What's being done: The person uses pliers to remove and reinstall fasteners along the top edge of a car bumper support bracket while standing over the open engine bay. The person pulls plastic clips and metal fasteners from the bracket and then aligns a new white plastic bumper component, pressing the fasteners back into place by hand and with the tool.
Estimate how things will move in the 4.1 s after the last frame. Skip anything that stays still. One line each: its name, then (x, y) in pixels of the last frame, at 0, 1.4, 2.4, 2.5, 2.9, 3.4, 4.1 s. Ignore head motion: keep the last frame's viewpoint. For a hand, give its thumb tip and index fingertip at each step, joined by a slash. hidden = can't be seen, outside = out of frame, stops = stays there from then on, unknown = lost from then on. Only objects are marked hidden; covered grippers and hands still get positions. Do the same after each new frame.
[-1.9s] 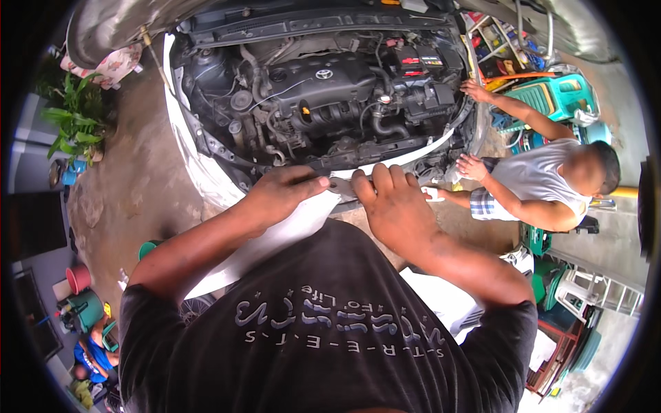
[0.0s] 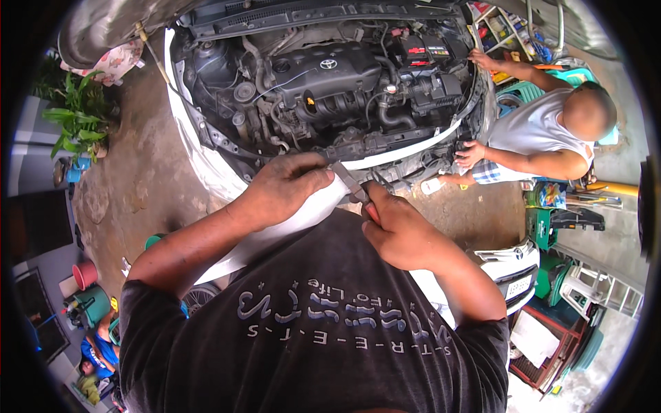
red-handled pliers: (357, 190) (352, 199) (360, 199) (364, 199) (366, 199) (375, 202) (379, 193)
white bumper trim piece with mounting tab: (258, 243) (320, 209) (256, 244) (252, 246) (247, 248) (192, 235) (256, 250)
left hand: (330, 172)/(329, 176) (339, 181)/(338, 175) (335, 196)/(334, 181) (335, 202)/(336, 185) (343, 193)/(341, 188) (337, 215)/(337, 196) (304, 170)/(320, 200)
right hand: (368, 222)/(373, 206) (357, 221)/(362, 206) (367, 218)/(368, 201) (374, 217)/(373, 199) (376, 209)/(365, 188) (377, 209)/(364, 190) (368, 211)/(369, 200)

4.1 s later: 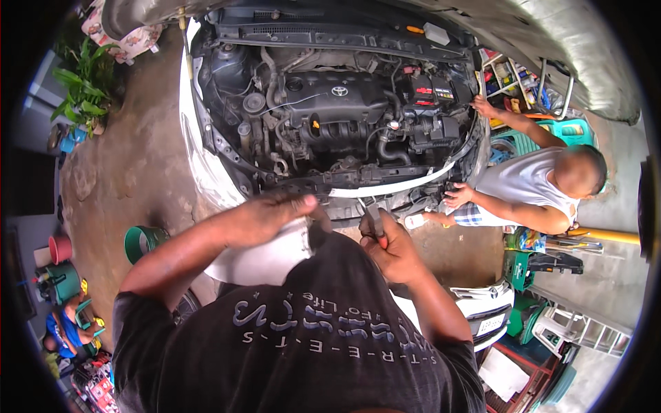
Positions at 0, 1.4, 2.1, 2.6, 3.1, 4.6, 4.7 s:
red-handled pliers: (377, 225) (336, 212) (339, 220) (337, 212) (340, 207) (342, 188) (336, 189)
white bumper trim piece with mounting tab: (258, 263) (257, 267) (259, 273) (266, 274) (276, 268) (269, 273) (265, 273)
small metal wire fastener: hidden (312, 213) (318, 220) (322, 212) (307, 193) (309, 201) (305, 202)
left hand: (318, 195)/(324, 224) (304, 215)/(308, 209) (314, 216)/(315, 227) (316, 208)/(314, 222) (297, 197)/(296, 198) (303, 201)/(297, 211) (300, 201)/(294, 212)
right hand: (364, 240)/(367, 231) (356, 232)/(338, 199) (352, 225)/(336, 202) (348, 214)/(333, 188) (346, 225)/(336, 189) (309, 207)/(308, 197) (304, 207)/(305, 197)

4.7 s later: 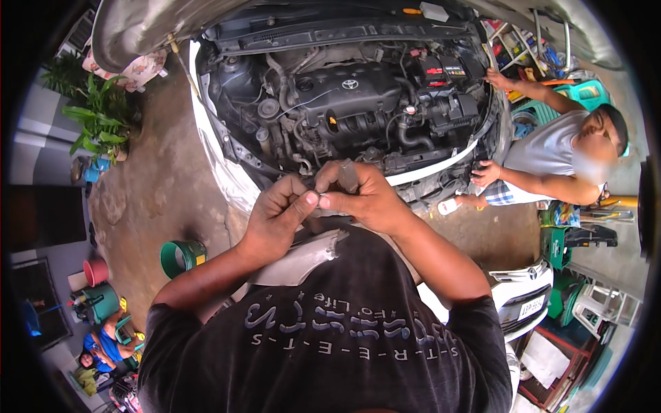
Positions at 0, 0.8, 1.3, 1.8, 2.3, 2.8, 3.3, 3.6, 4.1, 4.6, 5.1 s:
red-handled pliers: (350, 179) (336, 175) (362, 166) (405, 200) (359, 219) (319, 212) (292, 220) (297, 213) (321, 221) (323, 218) (303, 226)
white bumper trim piece with mounting tab: (287, 268) (281, 268) (285, 270) (212, 277) (308, 246) (202, 277) (196, 265) (208, 255) (229, 254) (236, 247) (235, 246)
small metal wire fastener: (320, 195) (306, 190) hidden hidden hidden hidden hidden hidden hidden (295, 203) (285, 199)
left hand: (315, 195)/(311, 206) (299, 190)/(308, 205) (305, 216)/(325, 213) (339, 251)/(329, 216) (314, 247)/(305, 230) (262, 218)/(253, 217) (238, 231)/(240, 199) (246, 238)/(267, 220) (277, 226)/(283, 219) (266, 222)/(292, 194) (256, 224)/(284, 198)
right hand: (320, 200)/(320, 191) (310, 193)/(313, 190) (336, 180)/(337, 183) (382, 218)/(379, 213) (347, 233)/(340, 231) (310, 231)/(299, 227) (265, 233)/(271, 230) (275, 224)/(278, 224) (300, 223)/(303, 219) (299, 210)/(306, 205) (289, 213)/(292, 208)

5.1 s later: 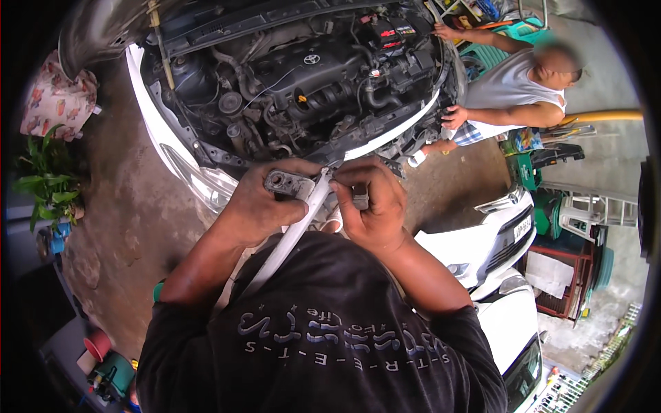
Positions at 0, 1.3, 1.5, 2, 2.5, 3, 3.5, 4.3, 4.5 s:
red-handled pliers: (362, 197) (336, 196) (339, 177) (361, 168) (363, 178) (358, 183) (344, 191) (378, 191) (375, 191)
white bumper trim piece with mounting tab: (281, 251) (272, 268) (276, 259) (279, 260) (276, 271) (287, 265) (293, 258) (283, 268) (283, 268)
small metal wire fastener: (330, 176) hidden hidden hidden hidden hidden hidden hidden (350, 198)
left hand: (302, 215)/(320, 177) (318, 203)/(322, 180) (314, 198)/(316, 177) (316, 202)/(322, 177) (325, 210)/(330, 187) (334, 215)/(334, 193) (345, 208)/(340, 190) (347, 216)/(339, 195) (343, 216)/(338, 197)
right hand: (338, 190)/(344, 181) (345, 194)/(340, 173) (331, 186)/(337, 174) (335, 182)/(340, 182) (351, 197)/(354, 194) (346, 212)/(343, 199) (358, 207)/(356, 192) (358, 206)/(359, 187) (359, 203)/(363, 189)

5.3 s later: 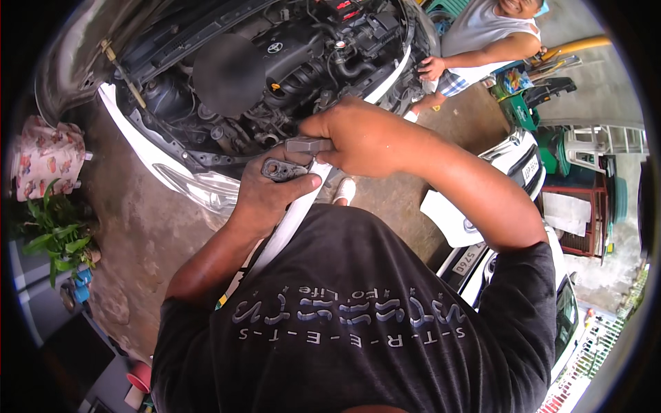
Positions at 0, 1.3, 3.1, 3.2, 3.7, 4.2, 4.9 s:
red-handled pliers: (312, 147) (356, 154) (361, 162) (358, 158) (368, 165) (366, 164) (352, 185)
white bumper trim piece with mounting tab: (279, 237) (269, 233) (266, 243) (266, 240) (271, 246) (275, 233) (287, 216)
left hand: (319, 182)/(311, 165) (316, 169)/(319, 149) (321, 185)/(320, 165) (318, 182)/(319, 162) (327, 192)/(327, 170) (326, 173)/(329, 165) (339, 158)/(348, 162)
right hand: (325, 159)/(320, 141) (396, 185)/(354, 138) (381, 164)/(366, 149) (381, 161)/(364, 146) (388, 170)/(388, 157) (384, 177)/(370, 164) (368, 192)/(349, 151)

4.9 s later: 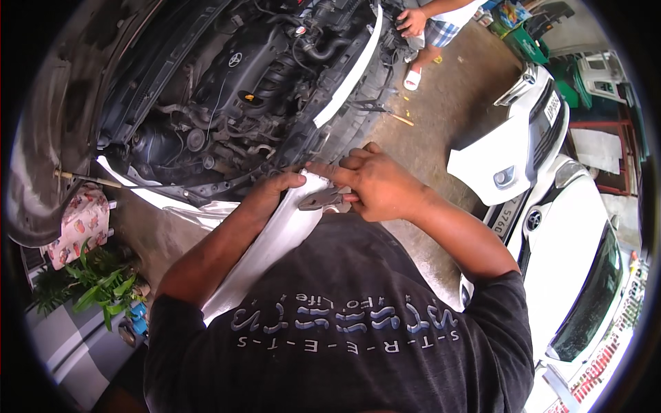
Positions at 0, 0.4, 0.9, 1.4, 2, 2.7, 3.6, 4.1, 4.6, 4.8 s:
red-handled pliers: (328, 198) (346, 148) (315, 168) (301, 164) (329, 140) (378, 150) (394, 146) (392, 134) stops
white bumper trim piece with mounting tab: (268, 248) (270, 247) (270, 267) (271, 270) (275, 256) (286, 238) (289, 270) (284, 272) (292, 260) (299, 243)
long white bumper trim strip: (356, 70) (356, 70) (356, 70) (356, 70) (360, 65) (370, 69) (389, 42) (381, 30) (390, 25) (381, 29)
left hand: (304, 176)/(324, 169) (302, 182)/(319, 179) (299, 208)/(308, 194) (285, 205)/(291, 192) (273, 191)/(274, 190) (343, 176)/(336, 166) (358, 184)/(351, 168) (354, 176)/(344, 160) (351, 165)/(340, 151) (358, 156)/(343, 151)
right hand: (351, 199)/(314, 163) (332, 169)/(329, 156) (300, 183)/(301, 182) (288, 177)/(291, 179) (327, 104)/(340, 114) (354, 109)/(355, 117) (366, 96)/(361, 103) (361, 88)/(361, 90) (364, 83)/(366, 82) (362, 85)/(365, 85)

